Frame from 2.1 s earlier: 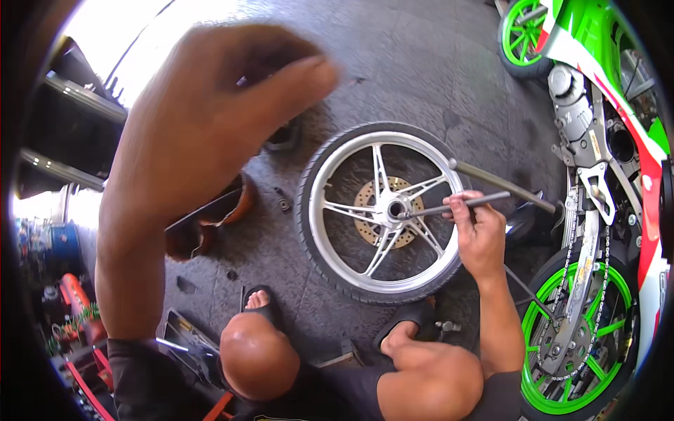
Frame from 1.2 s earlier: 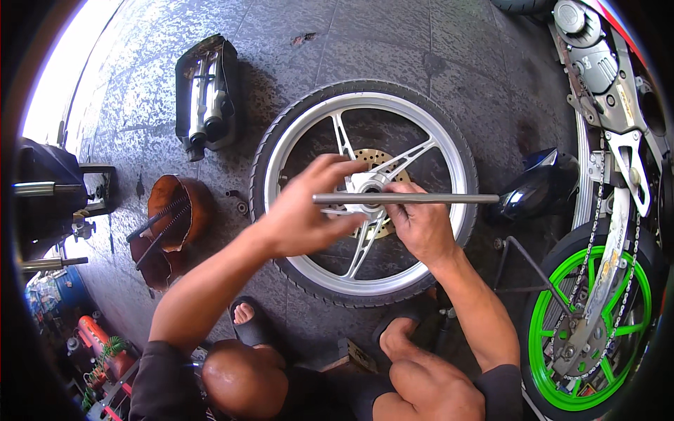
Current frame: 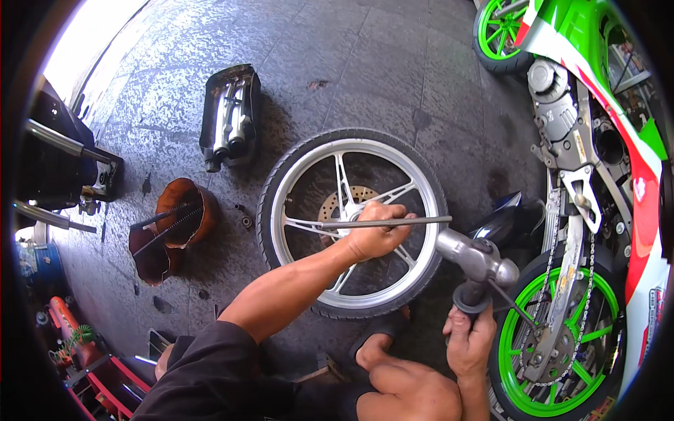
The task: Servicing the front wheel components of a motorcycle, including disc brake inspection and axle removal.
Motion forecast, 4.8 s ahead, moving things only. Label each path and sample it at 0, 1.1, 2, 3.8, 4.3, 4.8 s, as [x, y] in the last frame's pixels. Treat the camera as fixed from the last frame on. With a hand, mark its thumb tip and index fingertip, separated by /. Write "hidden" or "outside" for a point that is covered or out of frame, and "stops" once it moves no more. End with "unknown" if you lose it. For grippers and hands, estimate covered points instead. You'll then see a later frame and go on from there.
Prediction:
steel T-handle socket wrench: [383, 222] [383, 219] [382, 222] [373, 212] [390, 206] [386, 214]
ball-peen hammer with black grip: [476, 279] [524, 244] [453, 261] [514, 190] hidden [439, 240]
left hand: [413, 219]/[399, 225] [408, 219]/[403, 220] [419, 228]/[414, 224] [400, 215]/[387, 220] [412, 206]/[404, 211] [412, 218]/[404, 220]
right hand: [452, 310]/[461, 299] [485, 298]/[488, 278] [464, 297]/[477, 282] [486, 269]/[495, 263] [528, 312]/[527, 305] [443, 287]/[461, 272]

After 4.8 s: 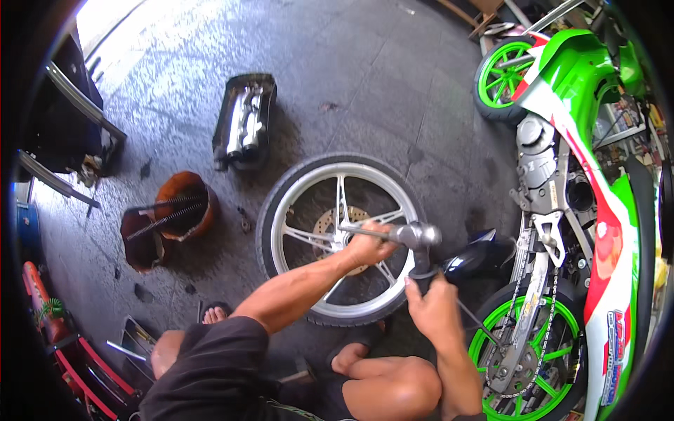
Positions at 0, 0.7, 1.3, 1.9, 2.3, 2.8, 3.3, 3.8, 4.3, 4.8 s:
silver spoked motorcycle wheel with brake disc: [341, 239] [341, 239] [341, 239] [346, 237] [364, 222] [400, 144] [389, 122] [426, 133] [428, 145] [424, 146]
steel T-handle socket wrench: [371, 234] [367, 225] [293, 164] [280, 164] [224, 139] [289, 109] [284, 116] [311, 276] [306, 303] [266, 307]
ball-peen hammer with black grip: [420, 256] [423, 297] [385, 365] stops
left hand: [393, 239]/[385, 240] [386, 227]/[376, 237] [340, 147]/[329, 179] [316, 138]/[313, 175] [300, 72]/[281, 113] [349, 87]/[338, 86] [353, 21]/[340, 18] [320, 304]/[311, 308] [312, 332]/[305, 334] [303, 338]/[301, 338]
right hand: [420, 295]/[435, 283] [402, 315]/[406, 313] [363, 329]/[379, 319] [333, 349]/[335, 323] [365, 339]/[369, 305] [451, 116]/[444, 108] [497, 82]/[495, 80] [504, 100]/[513, 94] [518, 157]/[536, 143] [508, 150]/[530, 143]

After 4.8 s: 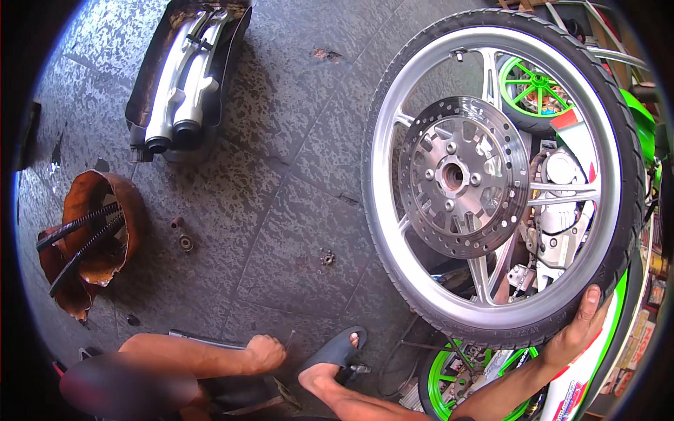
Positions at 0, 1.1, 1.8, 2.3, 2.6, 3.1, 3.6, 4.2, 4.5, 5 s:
silver spoked motorcycle wheel with brake disc: [484, 176] [487, 169] hidden hidden hidden [480, 177] [487, 196] [484, 248] [439, 290] [356, 281]
steel T-handle socket wrench: [237, 345] [238, 344] [257, 361] stops
left hand: [275, 355]/[272, 352] [277, 357]/[275, 357] [329, 273]/[333, 266] [253, 211]/[256, 207] [271, 229]/[278, 215] [251, 205]/[255, 196] [348, 291]/[335, 285] [359, 263]/[370, 271] [299, 273]/[303, 276] [233, 244]/[213, 242]

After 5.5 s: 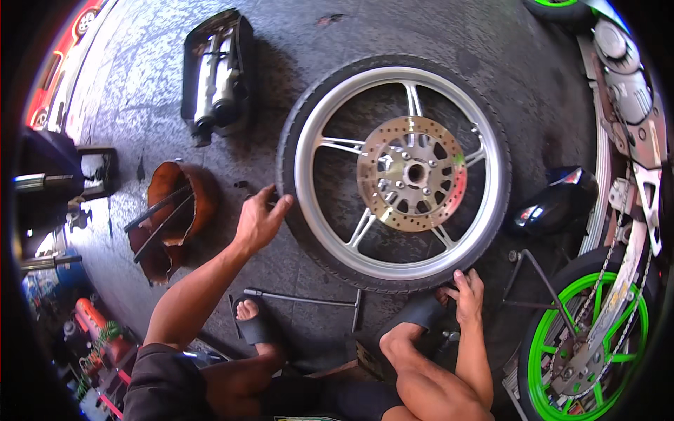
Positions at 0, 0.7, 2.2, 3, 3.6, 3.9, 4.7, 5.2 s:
steel T-handle socket wrench: [305, 299] [287, 334] [163, 389] hidden hidden outside outside outside
left hand: [288, 196]/[275, 191] [310, 308]/[301, 303] [178, 366]/[165, 357] unknown
right hand: [456, 271]/[455, 265] [439, 307]/[445, 281] [111, 409]/[127, 420] unknown

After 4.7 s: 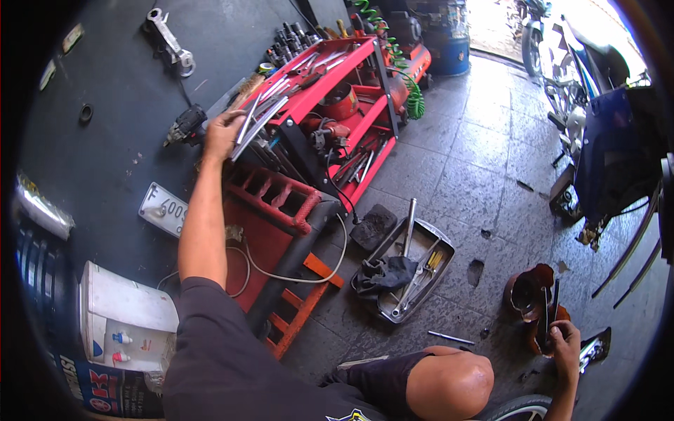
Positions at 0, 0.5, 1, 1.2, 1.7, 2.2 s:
left hand: [237, 115]/[238, 111] [246, 119]/[240, 122] [239, 89]/[236, 89] [397, 191]/[394, 187] [440, 337]/[440, 335] [428, 324]/[424, 317]
right hand: [554, 327]/[551, 327] [549, 333]/[546, 333] [545, 336]/[542, 335] [563, 352]/[560, 349] [559, 388]/[558, 383] [554, 376]/[553, 370]

